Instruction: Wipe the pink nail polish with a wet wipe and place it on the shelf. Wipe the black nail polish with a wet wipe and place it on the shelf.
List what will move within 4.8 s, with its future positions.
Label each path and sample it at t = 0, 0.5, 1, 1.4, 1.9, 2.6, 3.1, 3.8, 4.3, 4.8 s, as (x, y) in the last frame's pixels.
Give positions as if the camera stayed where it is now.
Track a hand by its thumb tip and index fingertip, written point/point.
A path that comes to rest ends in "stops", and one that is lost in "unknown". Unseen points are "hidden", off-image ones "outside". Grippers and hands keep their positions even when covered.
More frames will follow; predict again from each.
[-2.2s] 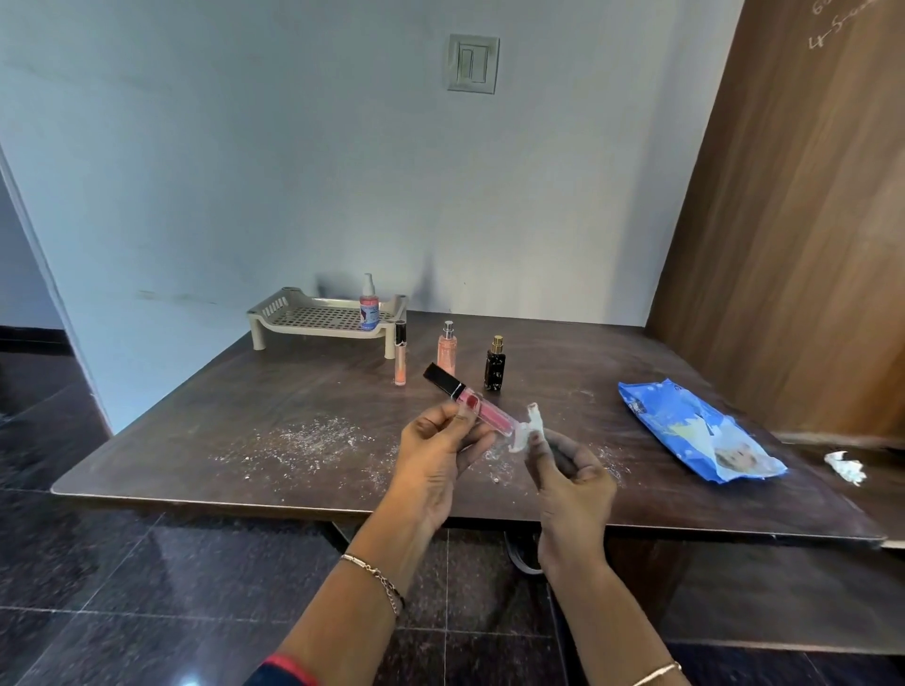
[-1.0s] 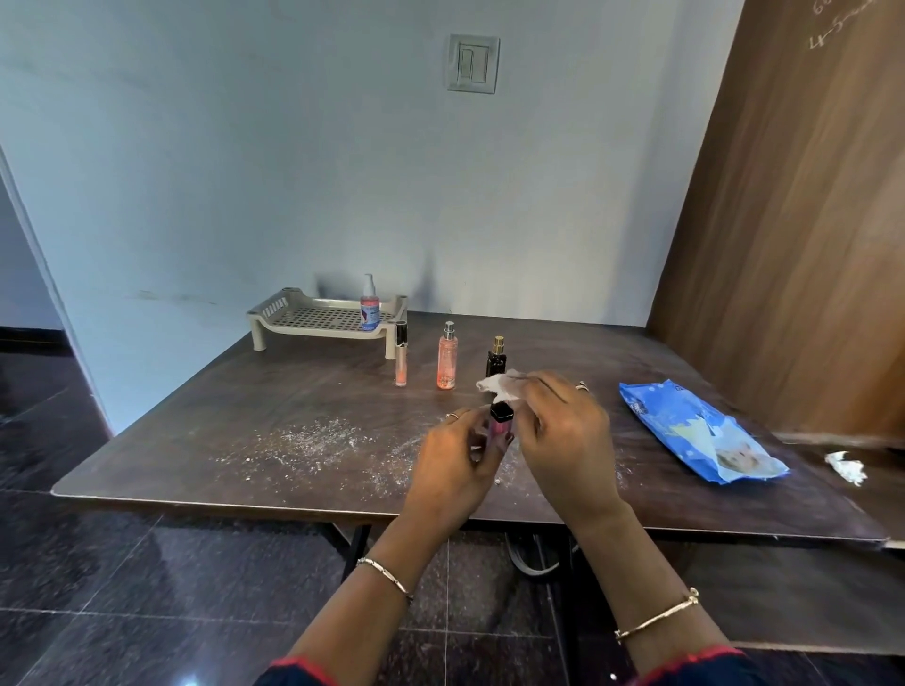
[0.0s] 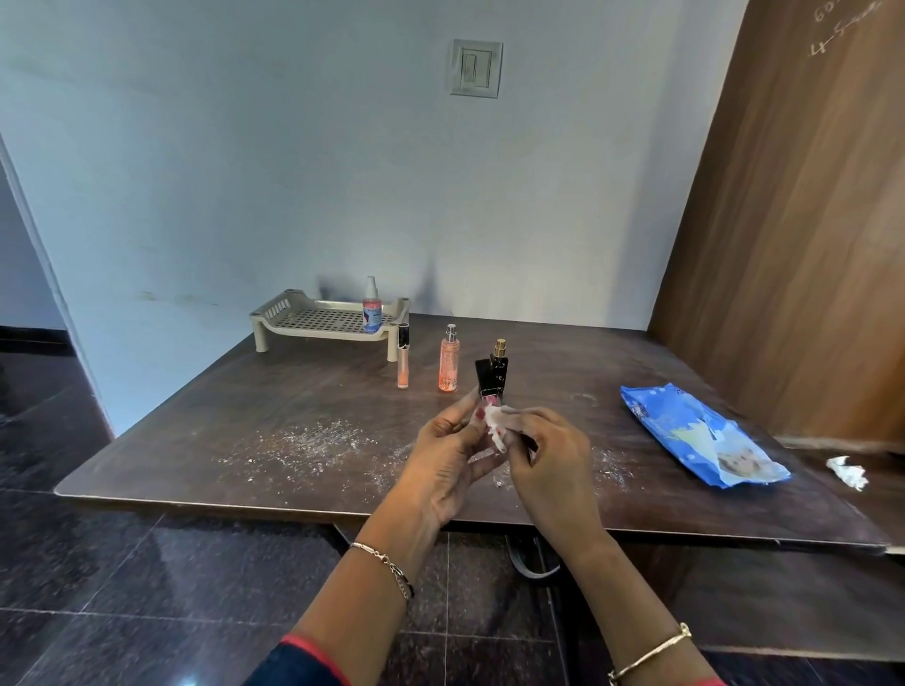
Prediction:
pink nail polish tube with black cap: (491, 400) (508, 412) (483, 392) (480, 396) (460, 388) (392, 348) (335, 284) (357, 307) stops
white wet wipe: (496, 423) (500, 363) (488, 415) (480, 392) (493, 417) (457, 387) (380, 363) (372, 371) (425, 386) (514, 407)
left hand: (495, 417)/(495, 388) (512, 418)/(515, 394) (487, 413)/(492, 387) (485, 408)/(488, 388) (468, 397)/(472, 386) (391, 361)/(384, 344) (334, 290)/(325, 280) (352, 312)/(350, 303) (368, 284)/(359, 264) (500, 336)/(508, 326)
right hand: (506, 431)/(493, 412) (516, 369)/(507, 358) (502, 419)/(490, 405) (494, 400)/(482, 390) (495, 421)/(495, 407) (446, 390)/(459, 383) (377, 356)/(379, 354) (370, 368)/(373, 369) (423, 384)/(427, 385) (512, 411)/(520, 405)

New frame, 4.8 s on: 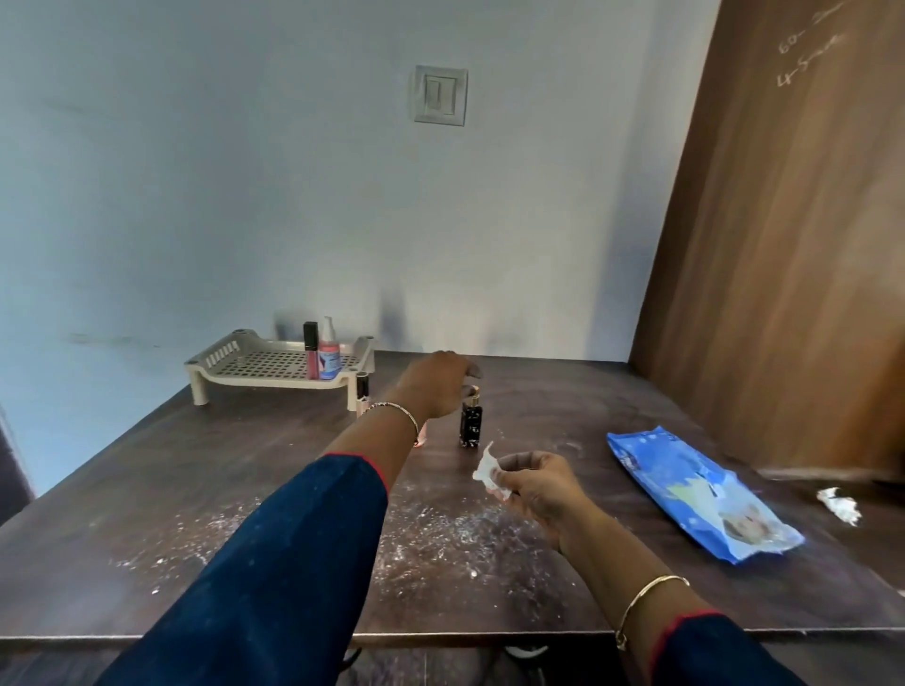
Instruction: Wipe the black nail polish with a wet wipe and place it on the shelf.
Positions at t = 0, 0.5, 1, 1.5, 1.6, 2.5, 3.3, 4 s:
white wet wipe: (491, 472) (516, 465) (517, 490) (485, 499) (483, 499) (466, 542) (462, 532) (477, 515)
black bottle with gold top: (471, 420) (470, 428) (475, 498) (478, 515) (477, 516) (479, 504) (477, 499) (477, 511)
left hand: (472, 384)/(482, 372) (462, 395)/(472, 395) (474, 459)/(484, 451) (486, 473)/(485, 466) stops
right hand: (488, 477)/(497, 470) (517, 478)/(527, 463) (515, 508)/(525, 493) (496, 524)/(494, 518) (500, 523)/(496, 521) (489, 558)/(486, 558) (486, 544)/(484, 544) (507, 525)/(494, 523)

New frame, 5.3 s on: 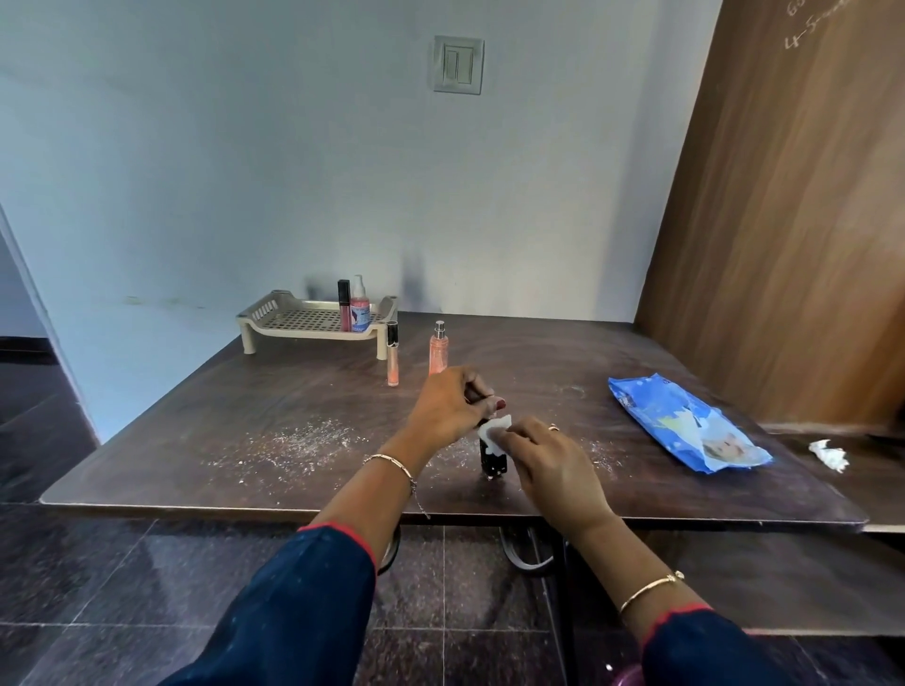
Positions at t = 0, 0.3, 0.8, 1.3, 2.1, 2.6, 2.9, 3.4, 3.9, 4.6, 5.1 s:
white wet wipe: (495, 431) (488, 460) (521, 431) (497, 447) (515, 431) (502, 466) (509, 434) (512, 431) (504, 443) (533, 461) (497, 434)
black bottle with gold top: (492, 450) (490, 432) (492, 441) (492, 441) (509, 446) (510, 437) (508, 445) (509, 445) (507, 444) (503, 447) (500, 456)
left hand: (498, 403)/(490, 401) (496, 401)/(487, 398) (499, 400)/(488, 395) (499, 400)/(490, 394) (531, 404)/(507, 398) (528, 403)/(504, 396) (528, 407)/(510, 402) (530, 411)/(513, 406) (530, 415)/(512, 411) (524, 411)/(512, 399) (511, 413)/(514, 401)
right hand: (514, 449)/(495, 432) (509, 474)/(493, 464) (543, 447)/(523, 440) (519, 458)/(501, 445) (542, 450)/(516, 425) (528, 477)/(501, 467) (531, 448)/(511, 435) (533, 441)/(517, 427) (528, 458)/(508, 447) (547, 464)/(540, 461) (512, 456)/(500, 447)

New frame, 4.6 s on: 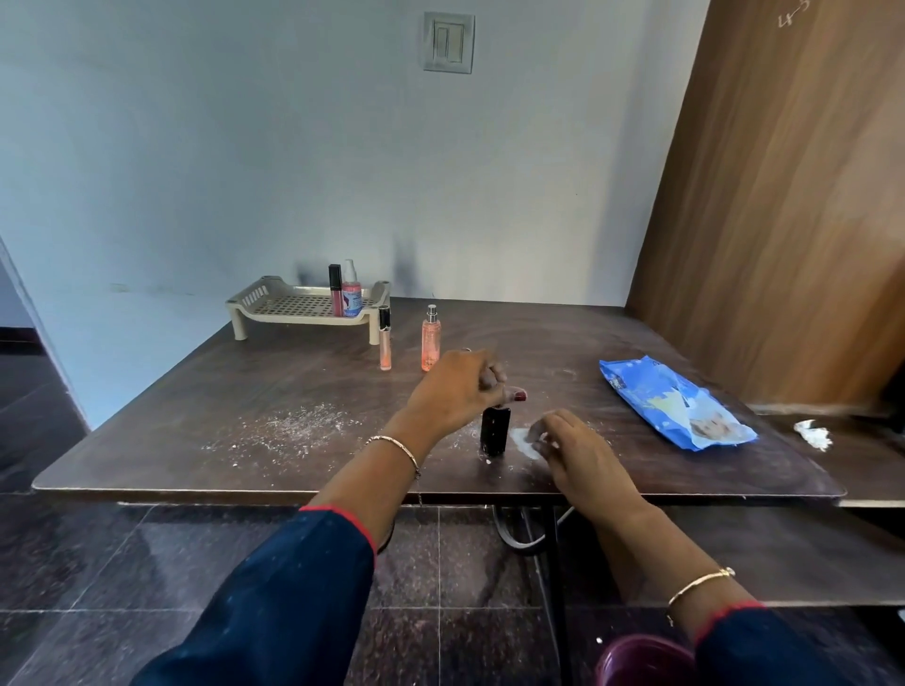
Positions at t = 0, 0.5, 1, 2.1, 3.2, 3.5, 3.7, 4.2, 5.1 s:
white wet wipe: (525, 441) (489, 415) (500, 408) (496, 454) (503, 438) (505, 434) hidden hidden (505, 412)
black bottle with gold top: (495, 427) (492, 436) (497, 426) (502, 419) (500, 425) (502, 419) (501, 427) (496, 416) (485, 395)
left hand: (515, 392)/(503, 380) (503, 394)/(506, 382) (507, 391)/(509, 383) (513, 390)/(512, 384) (511, 389)/(511, 385) (509, 390)/(511, 385) (512, 388)/(511, 385) (493, 384)/(494, 381) (457, 374)/(463, 354)
right hand: (539, 444)/(532, 441) (504, 436)/(492, 428) (520, 420)/(504, 415) (520, 448)/(526, 456) (522, 422)/(517, 421) (528, 440)/(521, 441) (513, 415)/(509, 411) (538, 444)/(529, 449) (523, 429)/(508, 419)

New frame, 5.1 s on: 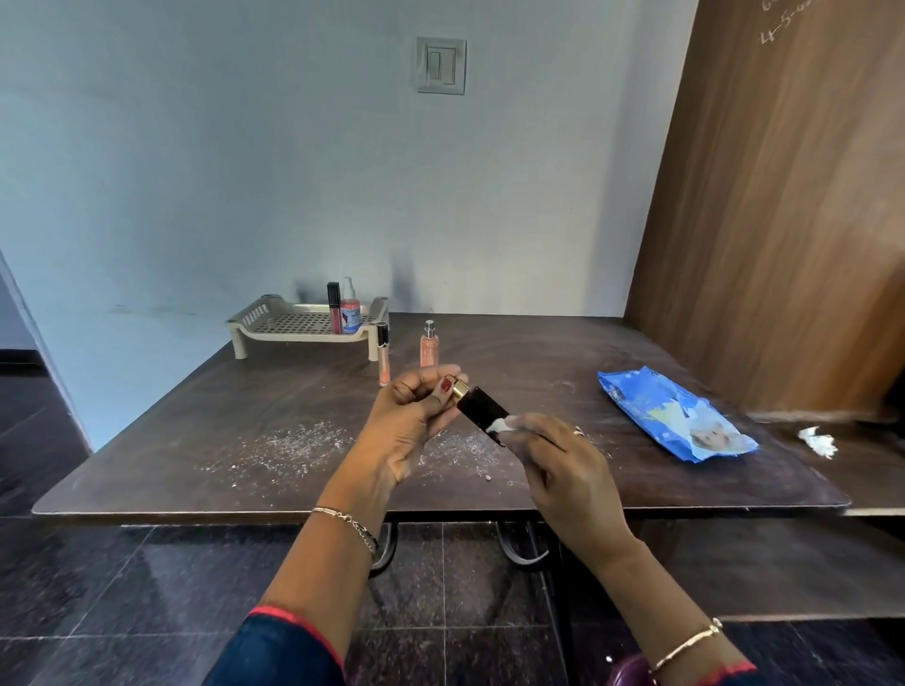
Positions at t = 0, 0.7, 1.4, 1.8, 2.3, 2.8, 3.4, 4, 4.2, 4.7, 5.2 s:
white wet wipe: (502, 427) (485, 421) (510, 437) (512, 421) (491, 412) (499, 431) (493, 427) (525, 426) (536, 433) (492, 395) (489, 394)
black bottle with gold top: (482, 410) (468, 419) (491, 426) (496, 415) (474, 411) (471, 416) (464, 412) (482, 413) (480, 414) (478, 422) (472, 439)
left hand: (453, 390)/(459, 370) (444, 396)/(452, 375) (461, 399)/(468, 379) (492, 426)/(489, 391) (472, 419)/(474, 395) (476, 427)/(473, 396) (466, 421)/(469, 395) (503, 433)/(482, 400) (504, 436)/(489, 406) (482, 442)/(485, 381) (480, 441)/(481, 435)
right hand: (520, 444)/(505, 434) (494, 450)/(484, 424) (495, 434)/(494, 415) (499, 426)/(508, 402) (505, 434)/(500, 398) (497, 455)/(510, 418) (502, 452)/(503, 414) (508, 422)/(498, 412) (512, 423)/(516, 426) (491, 402)/(467, 403) (491, 434)/(470, 395)

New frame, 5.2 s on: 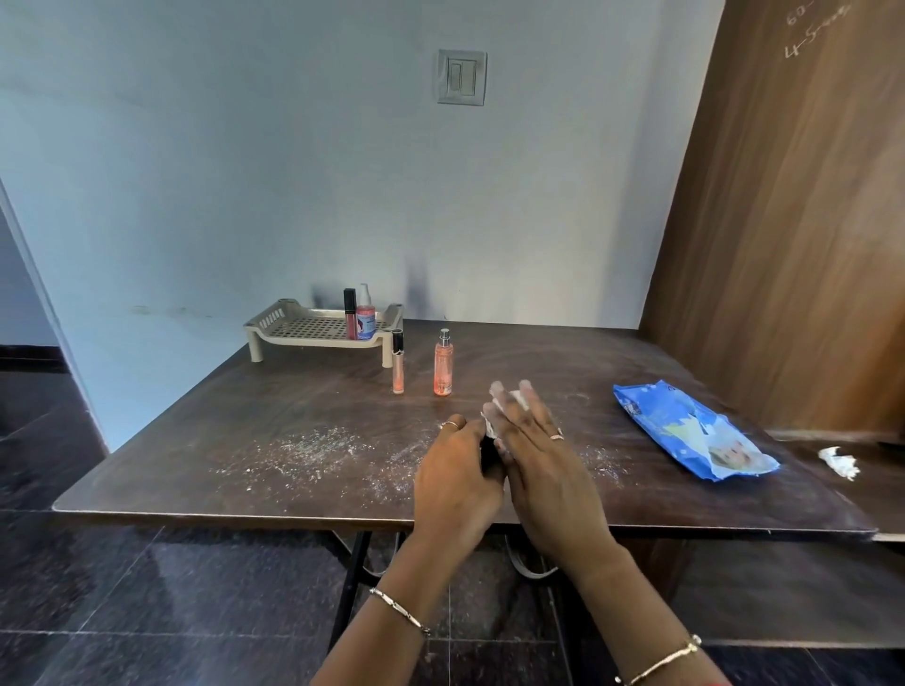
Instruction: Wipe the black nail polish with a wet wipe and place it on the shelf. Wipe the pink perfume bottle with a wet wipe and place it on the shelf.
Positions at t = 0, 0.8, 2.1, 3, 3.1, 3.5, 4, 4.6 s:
white wet wipe: (506, 406) (494, 455) (371, 387) (454, 398) (468, 404) (504, 411) (562, 433) (507, 418)
black bottle with gold top: (489, 451) (479, 406) (327, 311) (334, 319) stops
pink perfume bottle with silver top: (443, 365) (443, 365) (443, 365) (443, 365) (442, 365) (448, 363) (496, 436) (515, 449)
left hand: (496, 453)/(498, 447) (490, 416)/(482, 387) (327, 312)/(325, 299) (442, 314)/(441, 306) (448, 329)/(452, 322) (449, 328)/(456, 326) (485, 396)/(488, 384) (507, 391)/(499, 394)
right hand: (507, 447)/(487, 407) (508, 458)/(487, 439) (382, 376)/(369, 376) (468, 392)/(451, 387) (482, 399)/(464, 395) (517, 407)/(499, 402) (554, 437)/(557, 427) (518, 434)/(513, 423)

